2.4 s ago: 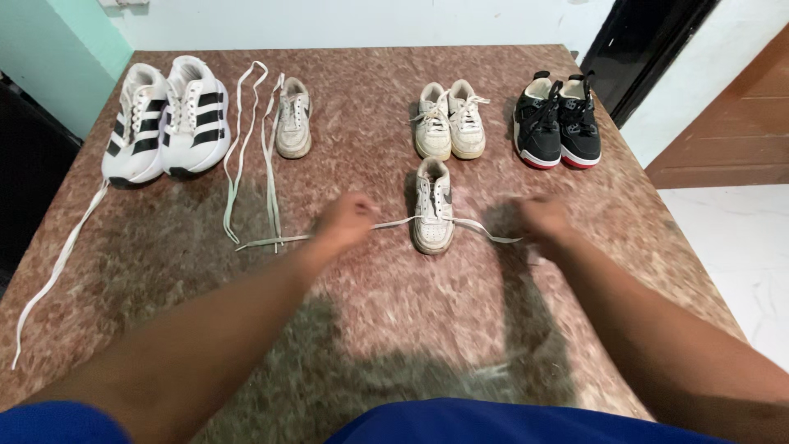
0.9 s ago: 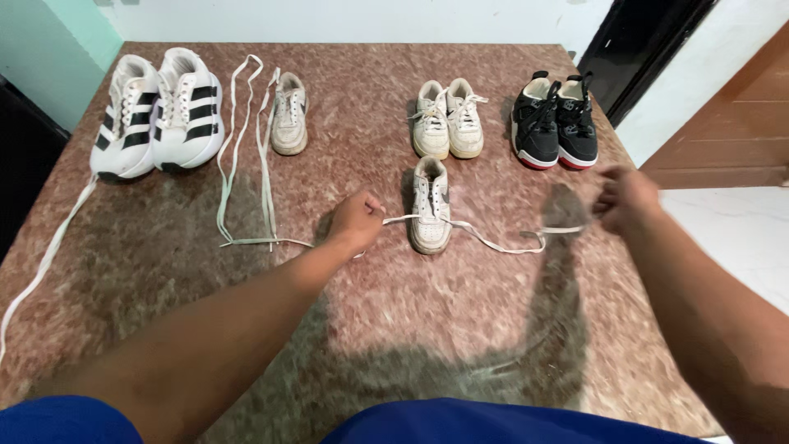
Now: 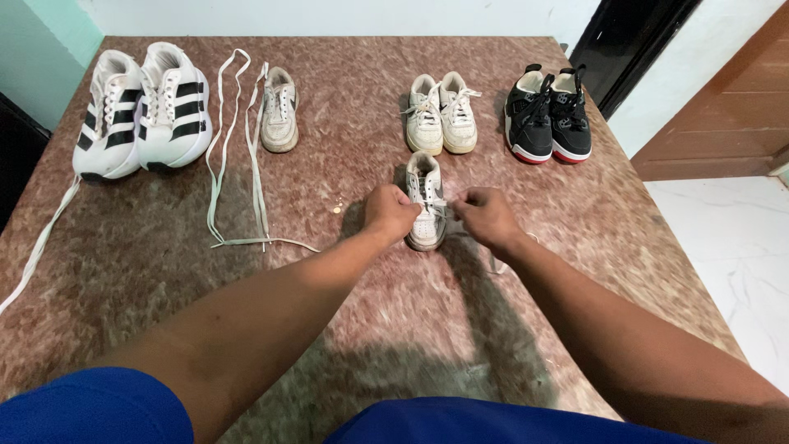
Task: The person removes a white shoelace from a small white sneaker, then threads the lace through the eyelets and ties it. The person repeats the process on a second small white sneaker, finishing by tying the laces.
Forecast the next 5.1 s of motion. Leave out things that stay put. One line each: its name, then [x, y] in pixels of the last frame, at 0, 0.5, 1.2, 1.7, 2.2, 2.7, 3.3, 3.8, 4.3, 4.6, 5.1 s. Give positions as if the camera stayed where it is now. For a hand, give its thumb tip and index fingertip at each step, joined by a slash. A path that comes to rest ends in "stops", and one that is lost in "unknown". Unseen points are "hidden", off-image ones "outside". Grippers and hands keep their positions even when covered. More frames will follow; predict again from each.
white shoelace: [438, 210] [428, 212] [429, 213] [429, 212] [425, 211] [424, 213] [419, 216] [414, 212] [377, 214] [356, 203] [355, 224]
left hand: [418, 207]/[407, 210] [419, 208]/[407, 210] [419, 208]/[408, 210] [420, 207]/[410, 211] [418, 206]/[410, 210] [418, 208]/[407, 208] [409, 207]/[408, 210] [404, 204]/[398, 207] [235, 184]/[231, 188] [78, 178]/[73, 182] [145, 195]/[136, 198]
right hand: [452, 203]/[456, 213] [429, 205]/[432, 210] [431, 198]/[433, 209] [432, 202]/[428, 200] [428, 204]/[427, 206] [426, 208]/[422, 211] [420, 205]/[420, 209] [414, 198]/[422, 205] stops

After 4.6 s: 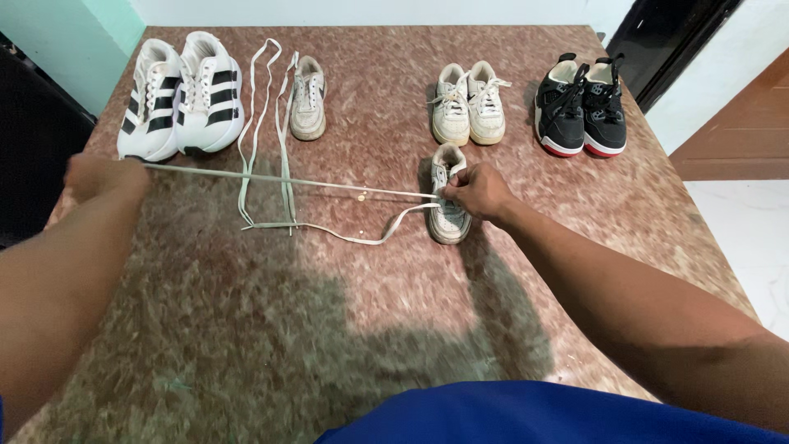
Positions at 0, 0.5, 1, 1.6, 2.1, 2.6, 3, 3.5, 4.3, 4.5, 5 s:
white shoelace: [382, 192] [380, 213] [380, 213] [434, 203] [415, 209] [386, 221] [381, 222] [384, 221] [374, 205] [375, 204] [459, 204]
left hand: [127, 161]/[121, 165] [184, 179]/[177, 182] [233, 200]/[220, 203] [435, 203]/[424, 203] [400, 209]/[398, 208] [264, 211]/[251, 224] [259, 227]/[244, 230] [317, 182]/[313, 182] [450, 199]/[453, 201] [452, 200]/[456, 199] [457, 198]/[455, 199]
right hand: [444, 194]/[453, 199] [446, 191]/[454, 198] [444, 191]/[448, 200] [446, 191]/[451, 200] [446, 194]/[455, 203] [470, 176]/[469, 188] [467, 182]/[470, 194] [452, 192]/[473, 200] [474, 191]/[470, 197] [473, 191]/[469, 198] [472, 201]/[470, 204]

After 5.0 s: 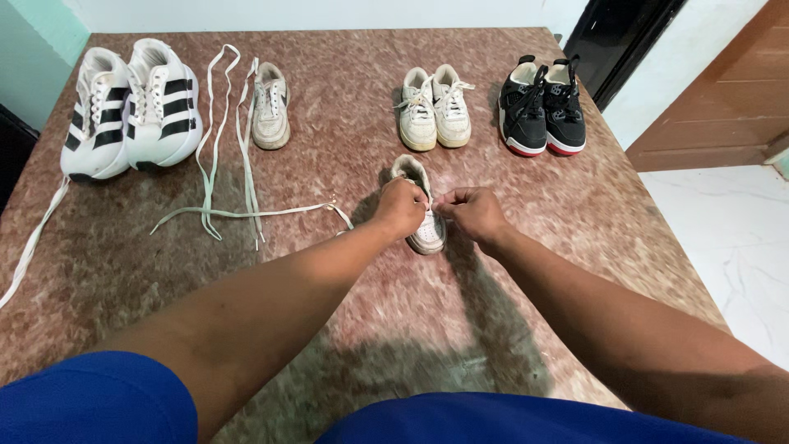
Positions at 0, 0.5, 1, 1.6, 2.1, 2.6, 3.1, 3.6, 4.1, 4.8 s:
left hand: [424, 204]/[422, 205] [400, 189]/[410, 182] [393, 190]/[403, 187] [397, 196]/[409, 185] [400, 195]/[406, 178] [402, 196]/[409, 174] [412, 191]/[410, 182] [418, 197]/[400, 185] [417, 198]/[406, 202] [408, 202]/[407, 204]
right hand: [438, 206]/[437, 209] [474, 197]/[471, 201] [660, 207]/[655, 213] [653, 210]/[642, 214] [631, 203]/[620, 195] [642, 205]/[638, 203] [532, 203]/[523, 205] [448, 203]/[449, 205] [426, 201]/[432, 204] [422, 206]/[426, 200]

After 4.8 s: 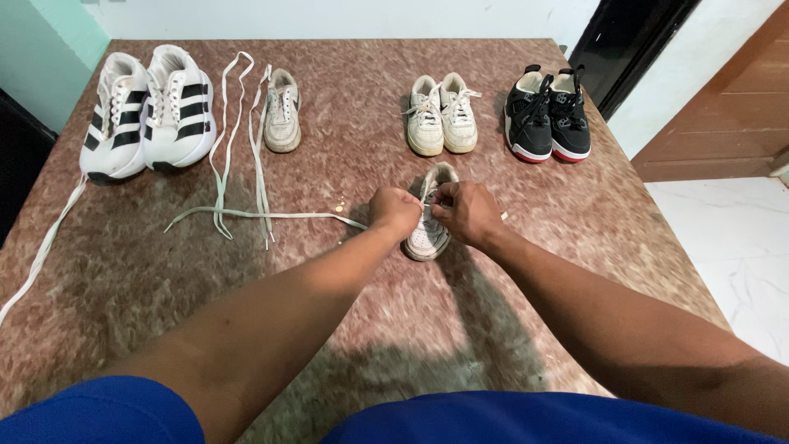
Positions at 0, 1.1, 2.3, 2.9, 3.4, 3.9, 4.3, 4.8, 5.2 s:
small white sneaker: [430, 213] [444, 221] stops
white shoelace: [425, 212] [404, 213] [382, 226] [382, 225] [384, 218] [415, 215] [369, 213] stops
left hand: [418, 207]/[418, 209] [371, 211]/[374, 218] [221, 191]/[202, 194] [187, 213]/[174, 222] [261, 194]/[258, 190] [410, 194]/[406, 193] [434, 211]/[438, 213] [445, 209]/[442, 214] [449, 209]/[447, 211]
right hand: [434, 210]/[437, 205] [428, 205]/[441, 212] [427, 204]/[444, 212] [429, 204]/[439, 214] [473, 195]/[472, 207] [446, 211]/[467, 214] [461, 206]/[458, 211] [462, 209]/[466, 211] [461, 211]/[463, 217]

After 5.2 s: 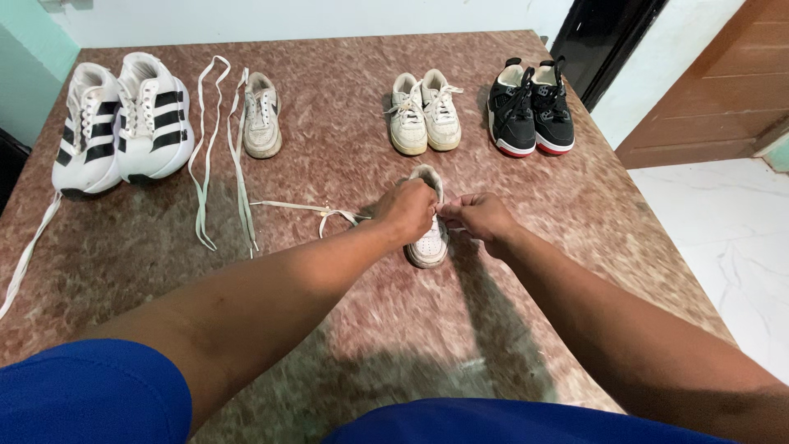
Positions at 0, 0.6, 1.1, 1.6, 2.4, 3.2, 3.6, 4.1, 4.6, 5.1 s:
white shoelace: [346, 215] [430, 216] [447, 214] [442, 214] [439, 213] [421, 215] stops
left hand: [429, 208]/[427, 210] [411, 198]/[422, 190] [411, 200]/[423, 192] [408, 197]/[423, 192] [407, 197]/[419, 187] [383, 213]/[381, 229] [380, 217]/[375, 232] [386, 211]/[377, 227] [393, 220]/[386, 225] [385, 221]/[376, 228]
right hand: [442, 209]/[444, 215] [460, 213]/[459, 216] [600, 224]/[610, 231] [475, 204]/[479, 201] [478, 208]/[468, 215] [449, 214]/[462, 219] [494, 223]/[506, 224] [483, 218]/[488, 213] [444, 217]/[456, 222] [475, 202]/[483, 205]

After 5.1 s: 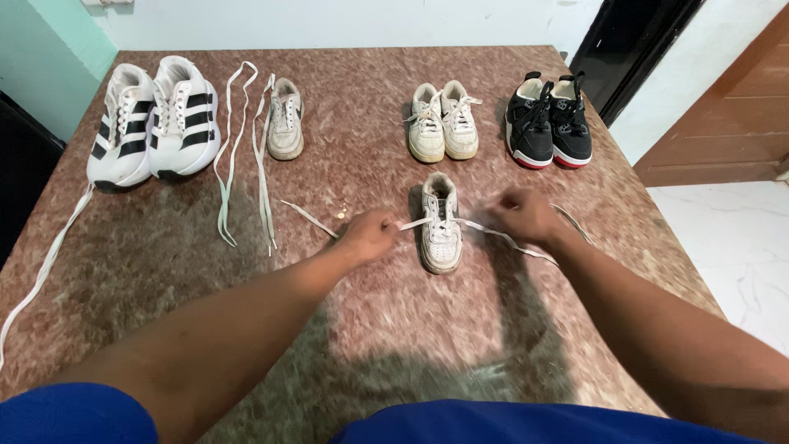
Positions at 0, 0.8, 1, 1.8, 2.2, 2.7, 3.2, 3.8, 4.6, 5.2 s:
white shoelace: [441, 221] [459, 222] [449, 220] [438, 225] [439, 224] [436, 222] [430, 225] [409, 221] [386, 219] [423, 213]
left hand: [400, 225]/[390, 232] [443, 205]/[421, 210] [438, 203]/[420, 205] [428, 207]/[430, 214] [428, 209]/[429, 216] [426, 210]/[428, 215] [427, 221]/[425, 224] [336, 202]/[339, 210] [269, 190]/[260, 188] [420, 213]/[416, 210]
right hand: [490, 210]/[498, 214] [503, 209]/[505, 210] [472, 206]/[469, 206] [445, 215]/[448, 208] [444, 209]/[447, 211] [441, 215]/[445, 214] [437, 210]/[447, 220] [436, 206]/[445, 208] [439, 210]/[449, 217] [438, 207]/[448, 214]

